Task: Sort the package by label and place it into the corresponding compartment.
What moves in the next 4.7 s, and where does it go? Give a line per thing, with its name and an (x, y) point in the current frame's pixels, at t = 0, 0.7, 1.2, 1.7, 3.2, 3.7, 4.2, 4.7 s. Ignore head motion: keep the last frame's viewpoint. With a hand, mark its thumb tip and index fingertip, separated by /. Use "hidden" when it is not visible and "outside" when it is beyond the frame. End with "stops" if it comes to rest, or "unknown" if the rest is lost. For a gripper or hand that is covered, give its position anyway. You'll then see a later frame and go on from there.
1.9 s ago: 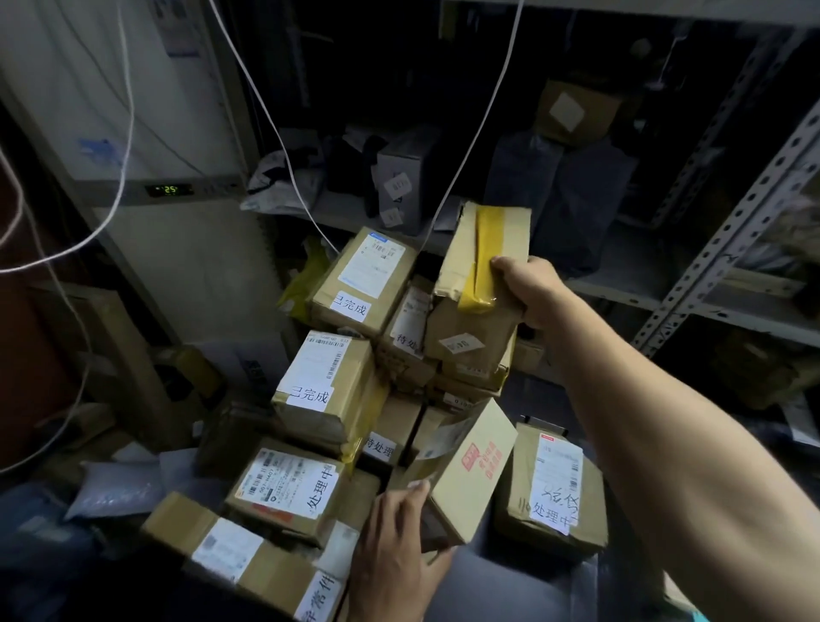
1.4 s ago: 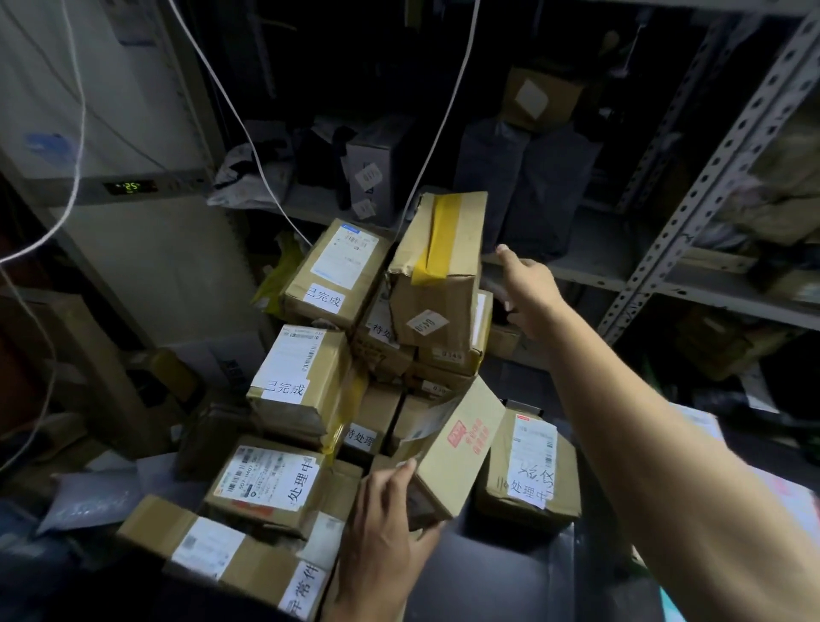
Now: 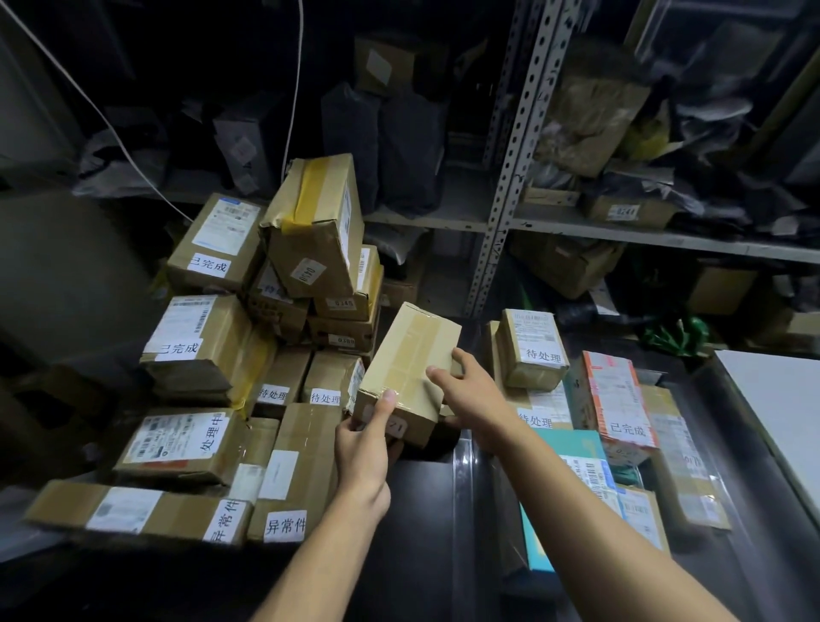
large cardboard box with yellow tape, labeled 处理中: (314, 224) (314, 224) (314, 224) (314, 224) (314, 224) (314, 224) (315, 225) (319, 206)
taped cardboard box with red print, labeled 已完成: (409, 372) (411, 363) (416, 354) (509, 369) (624, 390) (632, 383) stops
left hand: (399, 393)/(381, 401) (416, 427)/(398, 377) (431, 412)/(374, 351) (494, 396)/(484, 378) (632, 383)/(610, 378) (474, 351)/(471, 342) (264, 225)/(237, 214) (273, 215)/(269, 238)
right hand: (430, 365)/(451, 346) (426, 335)/(433, 352) (432, 355)/(431, 345) (545, 379)/(532, 363) (674, 381)/(675, 383) (521, 317)/(527, 293) (340, 210)/(350, 209) (311, 219)/(305, 205)

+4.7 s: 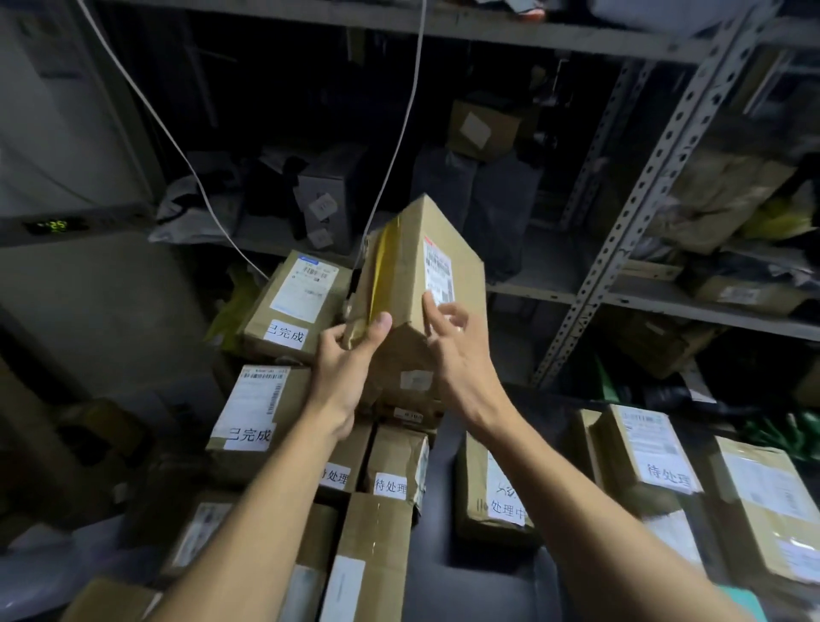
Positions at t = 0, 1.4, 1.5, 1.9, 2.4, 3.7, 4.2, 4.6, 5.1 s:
large cardboard box with yellow tape, labeled 处理中: (420, 285) outside outside outside outside outside stops
wide taped cardboard box labeled 异常件: (369, 558) (369, 558) (369, 558) (369, 558) (369, 558) (414, 568) (538, 534) (675, 544) outside
left hand: (394, 313)/(367, 322) outside outside outside outside (383, 576)/(379, 553) (515, 545)/(503, 513) (697, 562)/(677, 523) outside
right hand: (434, 317)/(419, 294) outside outside outside outside (435, 600)/(442, 587) (587, 600)/(588, 569) outside/(783, 601) outside

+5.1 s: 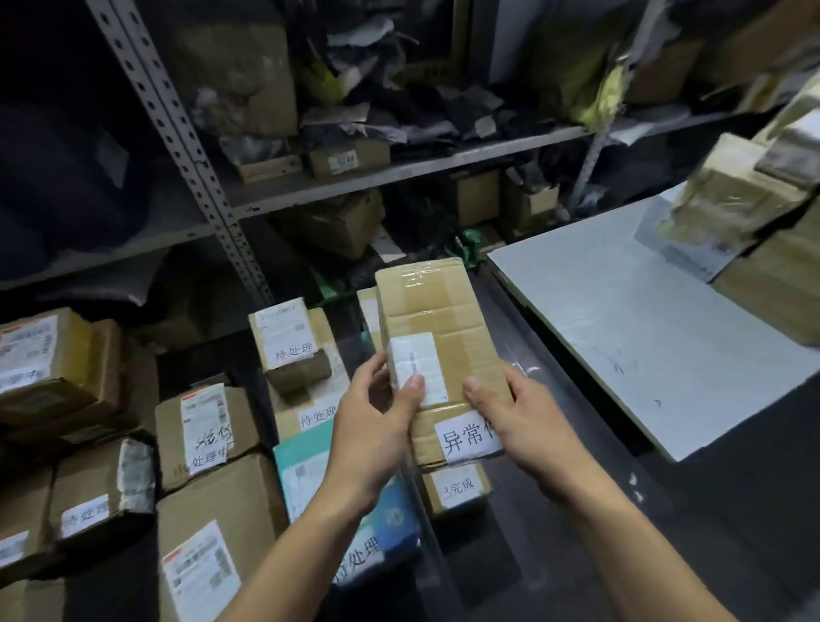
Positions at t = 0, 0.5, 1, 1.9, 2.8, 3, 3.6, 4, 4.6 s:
wide taped cardboard box labeled 异常件: (439, 362) (548, 348) (577, 438) (554, 453) (542, 437) stops
left hand: (420, 374)/(398, 347) (544, 357)/(514, 336) (582, 456)/(549, 440) (548, 459)/(553, 457) (249, 397)/(238, 383) (67, 529)/(49, 518) outside outside outside
right hand: (465, 376)/(456, 364) (580, 357)/(573, 353) (610, 450)/(599, 442) (582, 465)/(573, 446) (263, 394)/(258, 351) (78, 524)/(76, 476) outside outside outside

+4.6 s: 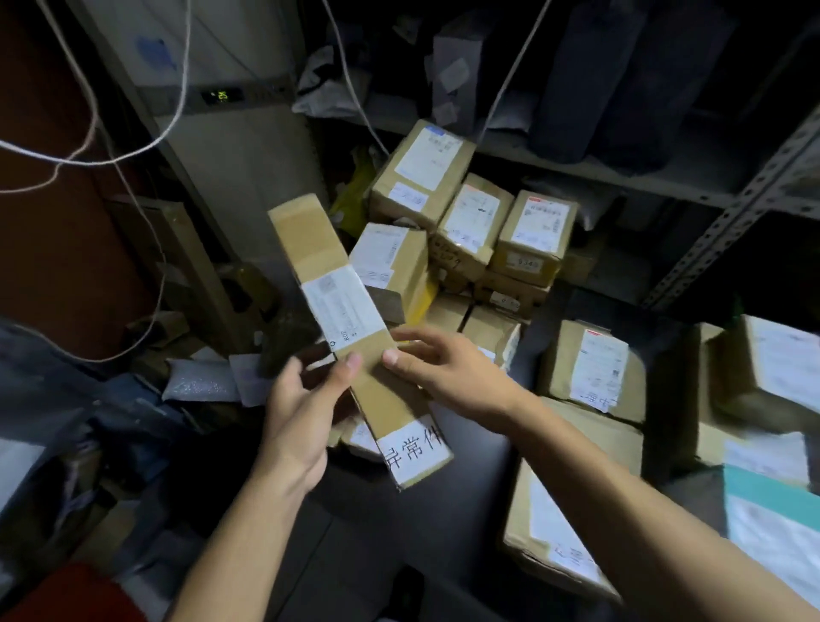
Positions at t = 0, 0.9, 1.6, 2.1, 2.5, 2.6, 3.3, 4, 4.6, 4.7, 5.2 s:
long narrow cardboard box labeled 异常件: (356, 336) outside outside outside outside outside outside stops
small cardboard box labeled 处理中: (537, 236) (537, 236) (537, 236) (537, 236) (537, 236) (537, 236) (537, 236) (537, 236) (564, 231) (592, 232) (651, 351)
left hand: (358, 359)/(348, 342) outside outside outside outside outside outside (506, 280)/(508, 272) (517, 285)/(518, 278) (530, 286)/(532, 279) (602, 336)/(608, 329)
right hand: (377, 354)/(382, 337) outside outside outside outside outside outside (555, 234)/(573, 252) (572, 237)/(574, 250) (604, 240)/(603, 252) (673, 366)/(671, 372)

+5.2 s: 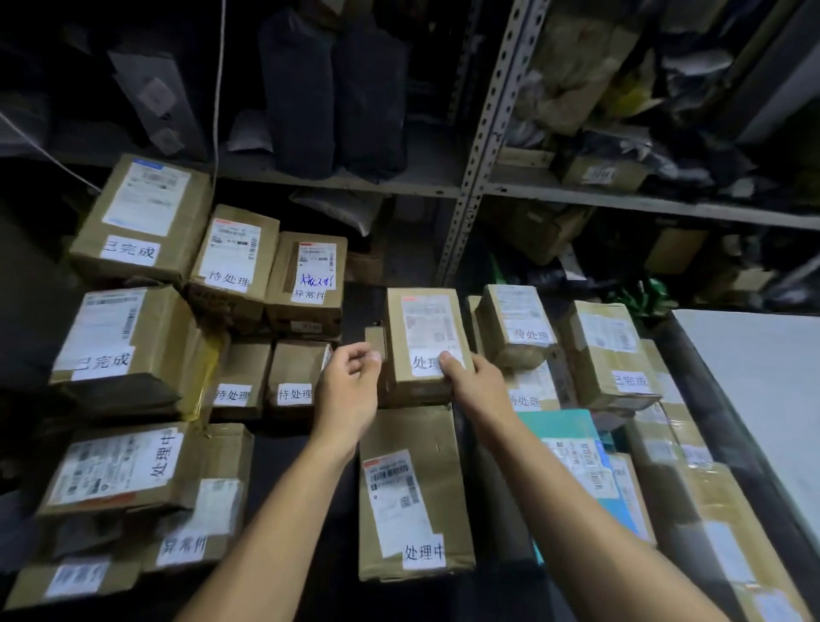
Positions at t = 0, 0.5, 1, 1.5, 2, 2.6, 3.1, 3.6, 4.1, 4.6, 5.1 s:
small cardboard box labeled 处理中: (427, 342) (411, 359) stops
cube-like cardboard box labeled 已完成: (124, 346) (124, 346) (124, 346) (115, 347) (229, 351) (581, 346) (717, 425) (670, 483) (650, 480) (643, 466) (643, 466)
left hand: (375, 350)/(376, 343) (353, 374)/(353, 364) (223, 330)/(225, 322) (69, 356)/(78, 355) (201, 365)/(189, 370) (571, 359)/(547, 352) (718, 435)/(682, 424) (674, 503)/(633, 475) (630, 482)/(625, 475) (611, 374)/(588, 369) (164, 330)/(157, 336)
right hand: (441, 354)/(445, 356) (417, 372)/(437, 371) (279, 306)/(302, 289) (112, 349)/(129, 340) (241, 357)/(256, 338) (610, 364)/(605, 343) (751, 441)/(742, 424) (704, 507)/(689, 491) (677, 497)/(671, 482) (635, 371)/(631, 339) (246, 321)/(254, 310)

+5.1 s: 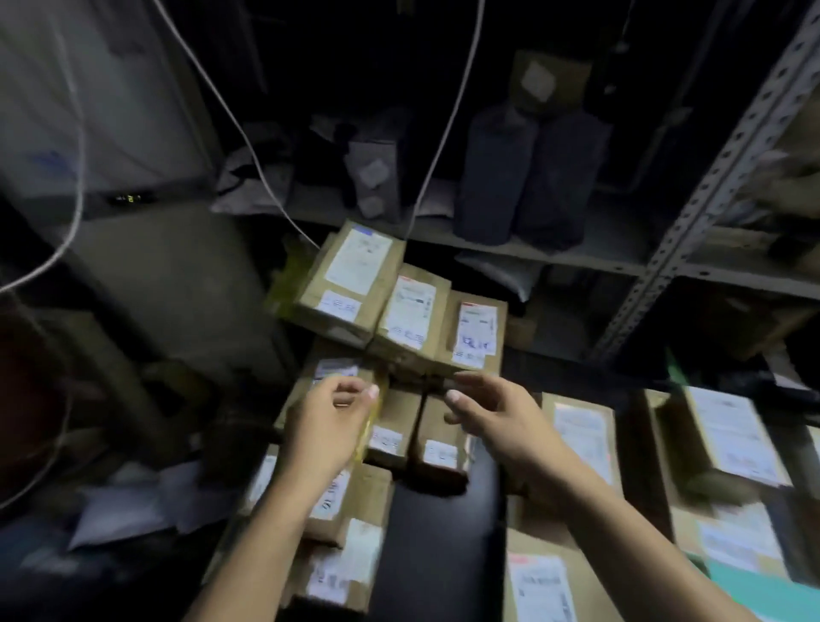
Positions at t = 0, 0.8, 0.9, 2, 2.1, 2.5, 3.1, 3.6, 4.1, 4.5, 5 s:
cardboard box with blue-topped label, marked 已完成: (352, 278) (345, 281) (344, 281) (415, 360) (445, 388) (581, 499) outside outside outside outside outside
left hand: (375, 388)/(368, 393) (296, 285)/(297, 280) (296, 288)/(298, 284) (375, 394)/(376, 401) (409, 419)/(409, 427) (546, 547)/(549, 546) outside outside outside outside outside
right hand: (446, 395)/(447, 382) (352, 295)/(351, 295) (350, 299)/(350, 297) (441, 393)/(441, 371) (475, 421)/(474, 398) (633, 557)/(616, 521) outside outside outside outside outside

